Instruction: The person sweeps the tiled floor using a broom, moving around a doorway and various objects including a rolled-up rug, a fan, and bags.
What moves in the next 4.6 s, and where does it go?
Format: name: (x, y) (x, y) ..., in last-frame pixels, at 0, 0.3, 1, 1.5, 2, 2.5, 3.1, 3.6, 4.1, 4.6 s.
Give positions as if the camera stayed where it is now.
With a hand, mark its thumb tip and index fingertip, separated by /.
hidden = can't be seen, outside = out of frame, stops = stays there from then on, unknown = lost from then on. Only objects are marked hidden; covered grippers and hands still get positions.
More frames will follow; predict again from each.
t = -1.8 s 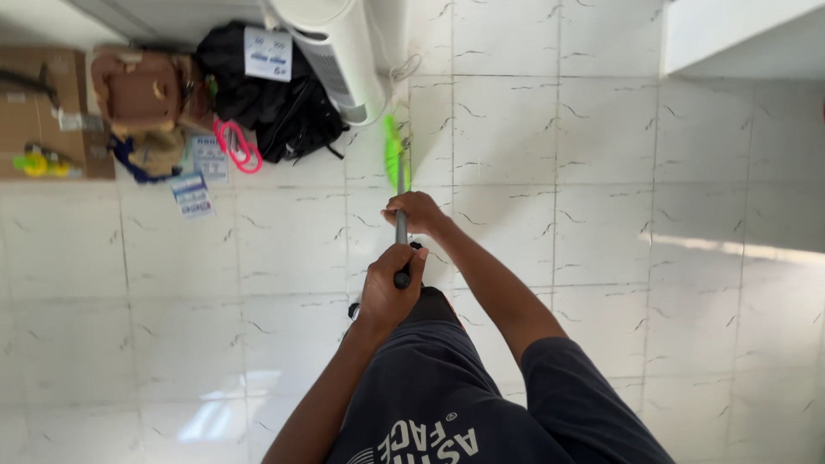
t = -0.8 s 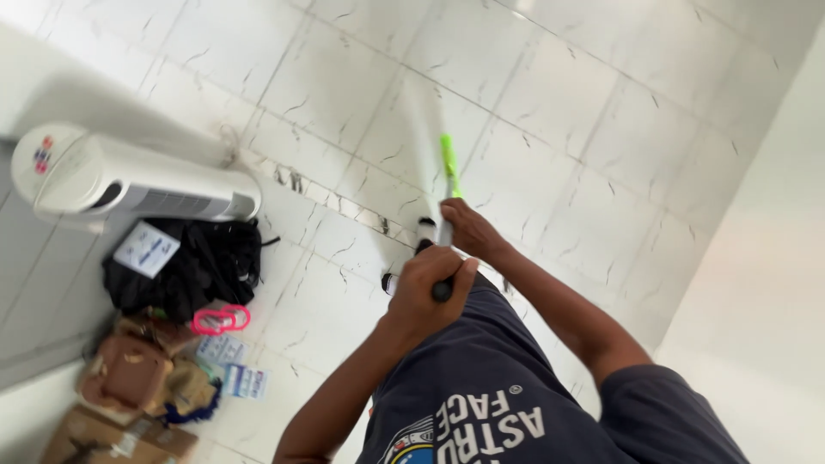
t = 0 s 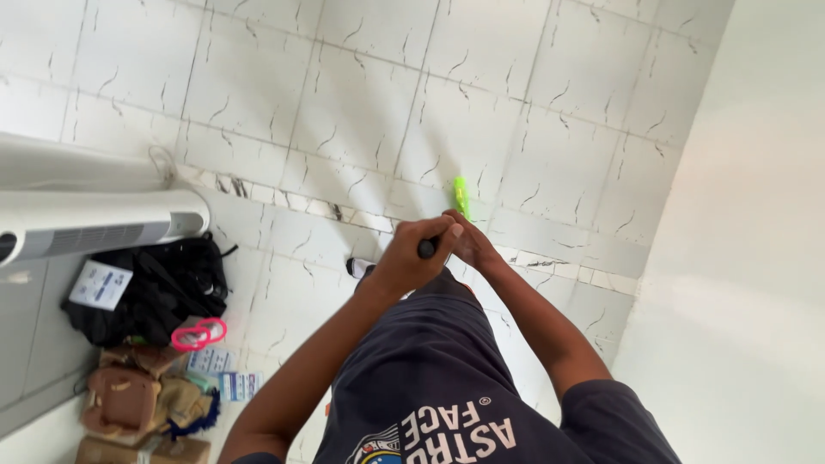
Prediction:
green broom with gray handle: (454, 223) (472, 229) (481, 205) (386, 168) (289, 112) (318, 120) (350, 44) (493, 19) (391, 5) (455, 3)
left hand: (458, 229)/(451, 243) (476, 260)/(469, 259) (518, 219)/(517, 222) (374, 162)/(368, 175) (298, 123)/(278, 131) (302, 101)/(284, 113) outside outside outside outside
right hand: (453, 220)/(441, 218) (454, 238)/(450, 226) (493, 214)/(479, 216) (385, 184)/(382, 183) (306, 137)/(308, 138) (331, 153)/(331, 151) (351, 98)/(352, 101) (483, 67)/(479, 70) (370, 56)/(373, 55) (448, 59)/(449, 59)

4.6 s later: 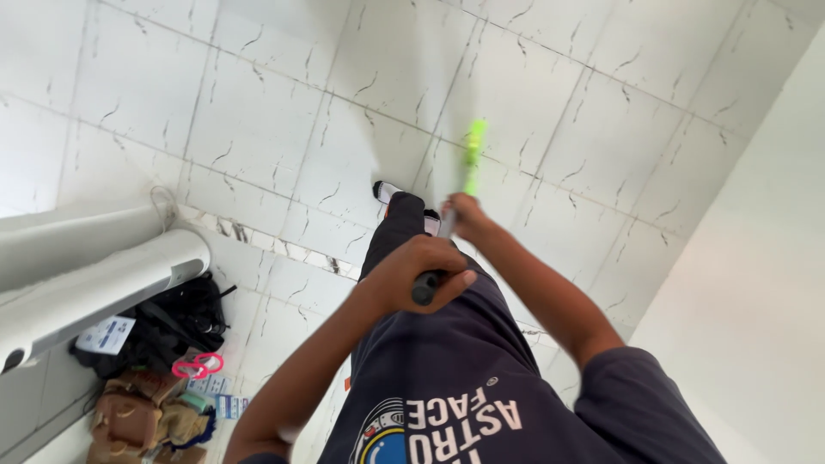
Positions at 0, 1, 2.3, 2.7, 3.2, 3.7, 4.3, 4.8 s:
green broom with gray handle: (454, 209) (367, 107) (435, 37) (555, 32) outside outside outside outside
left hand: (470, 279)/(441, 285) (403, 130)/(372, 146) (552, 15)/(534, 36) (673, 18)/(638, 40) outside/(627, 8) outside outside outside
right hand: (450, 196)/(451, 198) (370, 126)/(373, 130) (422, 77)/(414, 81) (521, 68)/(514, 71) (569, 21)/(565, 24) (437, 8)/(434, 7) outside outside

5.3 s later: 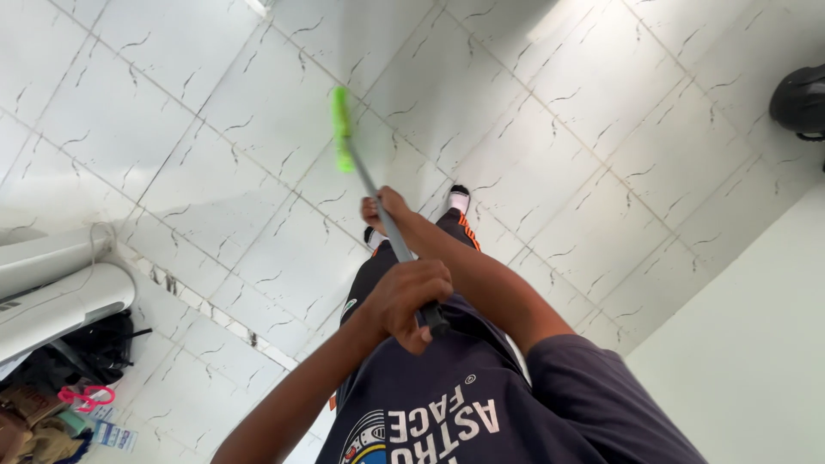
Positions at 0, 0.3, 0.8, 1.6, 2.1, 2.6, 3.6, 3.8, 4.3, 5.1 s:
green broom with gray handle: (376, 201) (495, 188) (520, 152) (443, 146) (481, 72) (322, 69) outside outside outside outside
left hand: (438, 330)/(439, 299) (510, 286)/(507, 256) (542, 212)/(535, 182) (525, 189)/(509, 187) (470, 78)/(469, 96) (426, 56)/(385, 80) outside outside outside outside
right hand: (375, 193)/(376, 198) (481, 175)/(478, 179) (509, 144)/(499, 147) (437, 141)/(436, 147) (473, 84)/(474, 92) (333, 102)/(333, 102) (425, 1)/outside (369, 4)/(380, 2) outside outside

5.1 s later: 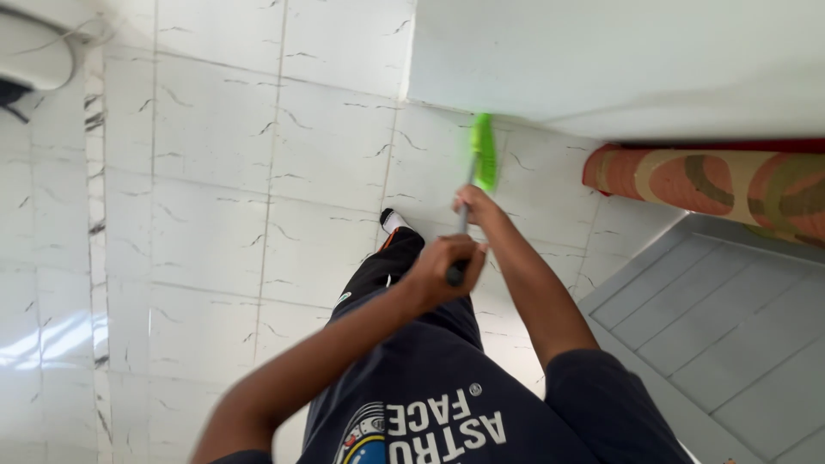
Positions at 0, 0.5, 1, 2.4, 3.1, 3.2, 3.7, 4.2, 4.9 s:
green broom with gray handle: (465, 204) (408, 199) (421, 223) (386, 267) (431, 396) (431, 399) (439, 395) (446, 381) (423, 456)
left hand: (484, 249)/(469, 265) (448, 286)/(426, 296) (424, 267)/(419, 281) (439, 307)/(429, 287) (440, 341)/(424, 353) (444, 339)/(426, 349) (442, 341)/(428, 350) (452, 323)/(444, 327) (420, 403)/(409, 405)
right hand: (455, 190)/(456, 191) (406, 182)/(415, 190) (424, 217)/(429, 214) (395, 232)/(392, 242) (459, 412)/(438, 393) (470, 413)/(454, 405) (484, 446)/(465, 417) (513, 454)/(500, 430) outside

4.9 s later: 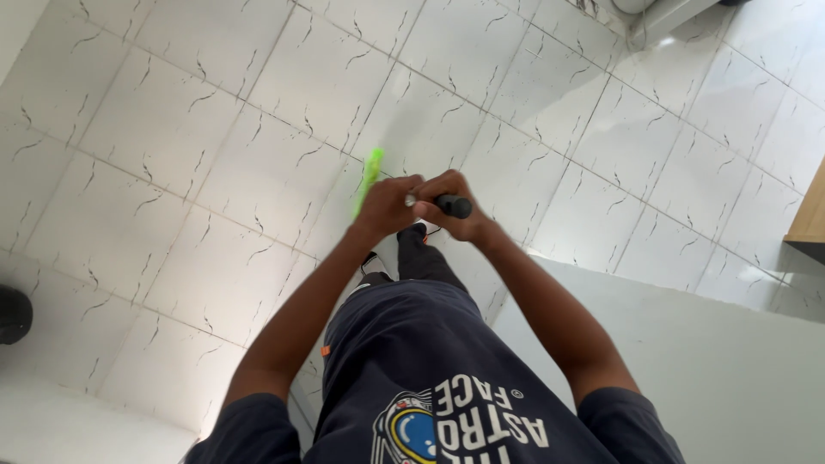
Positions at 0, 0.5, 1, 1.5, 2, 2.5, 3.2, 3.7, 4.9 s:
green broom with gray handle: (402, 197) (406, 174) (509, 128) (460, 101) (485, 113) (519, 81) (419, 28) (485, 16) outside
left hand: (423, 206)/(420, 195) (422, 200)/(409, 192) (508, 159)/(507, 152) (457, 137)/(444, 133) (484, 153)/(476, 143) (510, 125)/(509, 120) (412, 78)/(409, 69) (484, 74)/(478, 67) (426, 10)/(427, 10)
right hand: (413, 209)/(439, 215) (431, 179)/(455, 192) (508, 123)/(527, 139) (494, 96)/(520, 111) (514, 95)/(525, 116) (511, 49)/(519, 74) (448, 3)/(468, 24) outside outside

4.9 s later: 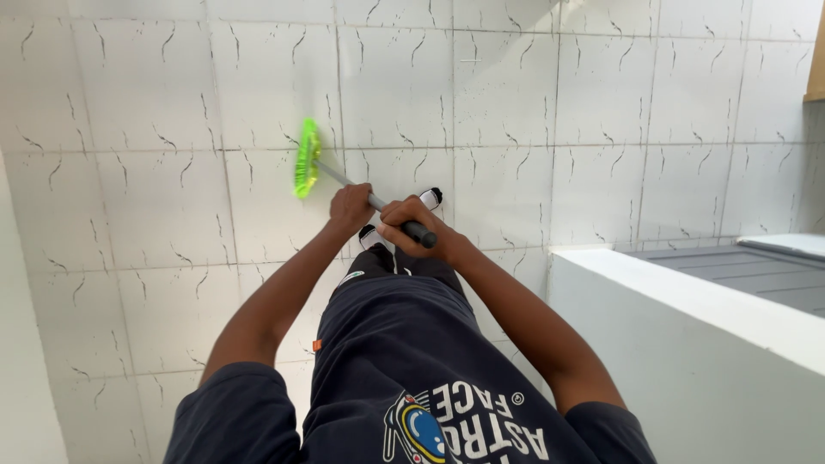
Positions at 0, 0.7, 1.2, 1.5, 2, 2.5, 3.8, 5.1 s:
green broom with gray handle: (361, 193) (469, 118) (454, 80) (423, 85) (477, 77) (503, 35) outside outside
left hand: (369, 202)/(369, 198) (477, 131)/(475, 128) (445, 113)/(444, 108) (420, 118)/(416, 110) (479, 107)/(476, 102) (499, 69)/(498, 69) outside outside
right hand: (381, 231)/(408, 237) (458, 148)/(475, 157) (443, 111)/(464, 124) (457, 83)/(471, 101) (474, 80)/(495, 95) (464, 47)/(486, 60) outside outside

